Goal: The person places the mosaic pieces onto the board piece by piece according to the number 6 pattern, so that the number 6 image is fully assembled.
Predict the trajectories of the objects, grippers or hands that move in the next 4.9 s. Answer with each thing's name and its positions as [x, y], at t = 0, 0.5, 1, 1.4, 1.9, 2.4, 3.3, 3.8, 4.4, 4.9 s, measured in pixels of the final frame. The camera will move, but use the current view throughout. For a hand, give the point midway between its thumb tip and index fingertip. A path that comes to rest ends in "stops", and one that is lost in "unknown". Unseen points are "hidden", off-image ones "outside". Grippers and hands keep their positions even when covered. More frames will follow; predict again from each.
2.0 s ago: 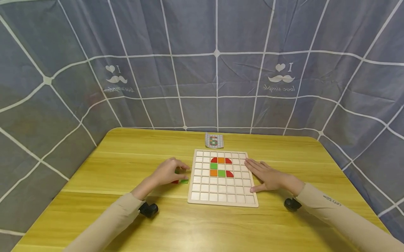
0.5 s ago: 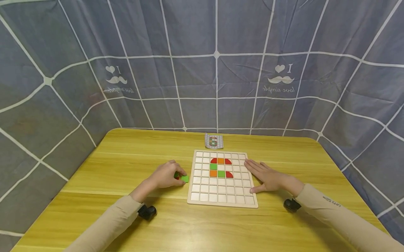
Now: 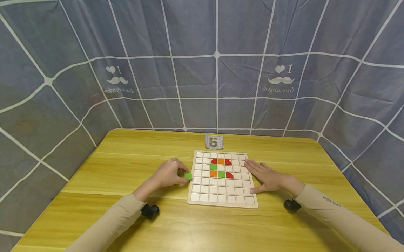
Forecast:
green square tile: [188, 176] [201, 176] [215, 177] [224, 179] [231, 182] stops
left hand: [187, 177] [200, 178] [213, 179] [223, 180] [230, 183] [229, 184] [230, 183] [222, 182] [199, 174] [173, 165]

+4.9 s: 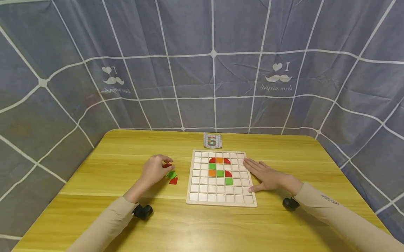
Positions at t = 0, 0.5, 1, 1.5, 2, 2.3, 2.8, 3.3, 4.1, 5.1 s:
red quarter-circle tile: [167, 166] [167, 165] [172, 165] [175, 163] [177, 164] [177, 164] [178, 164] [189, 168] [214, 179] [229, 187]
left hand: [171, 165] [165, 165] [169, 164] [178, 164] [177, 164] [177, 165] [178, 165] [189, 170] [213, 180] [229, 189]

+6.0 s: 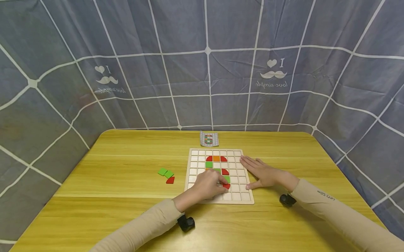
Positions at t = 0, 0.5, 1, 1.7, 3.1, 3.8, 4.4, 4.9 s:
left hand: [226, 188] [221, 185] [204, 181] [176, 179] [160, 173] stops

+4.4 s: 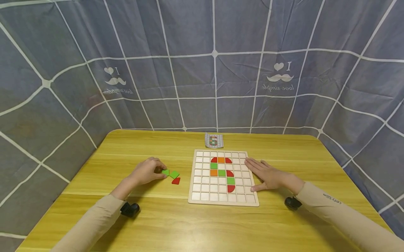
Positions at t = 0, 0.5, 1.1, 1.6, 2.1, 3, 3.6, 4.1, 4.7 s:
green square tile: [165, 172] [165, 171] [172, 168] [185, 171] [201, 177] [219, 184] [222, 186] stops
left hand: [164, 175] [164, 173] [171, 169] [184, 173] [201, 179] [219, 186] [222, 188] stops

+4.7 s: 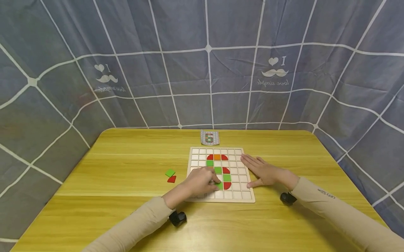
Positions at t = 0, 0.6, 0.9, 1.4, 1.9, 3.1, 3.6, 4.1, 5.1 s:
left hand: [218, 187] [215, 186] [207, 183] [185, 180] [174, 181] [170, 181] [174, 182] [175, 183] [174, 186]

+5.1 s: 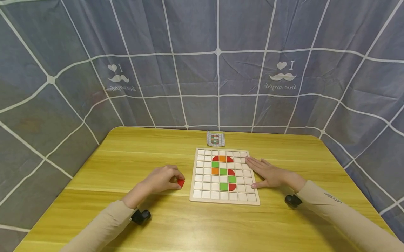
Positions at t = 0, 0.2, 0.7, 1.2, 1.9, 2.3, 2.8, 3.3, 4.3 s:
red quarter-circle tile: [181, 183] [181, 183] [181, 182] [183, 181] [200, 182] [211, 182] [216, 184] stops
left hand: [181, 185] [181, 185] [181, 186] [183, 185] [200, 185] [211, 184] [216, 186] stops

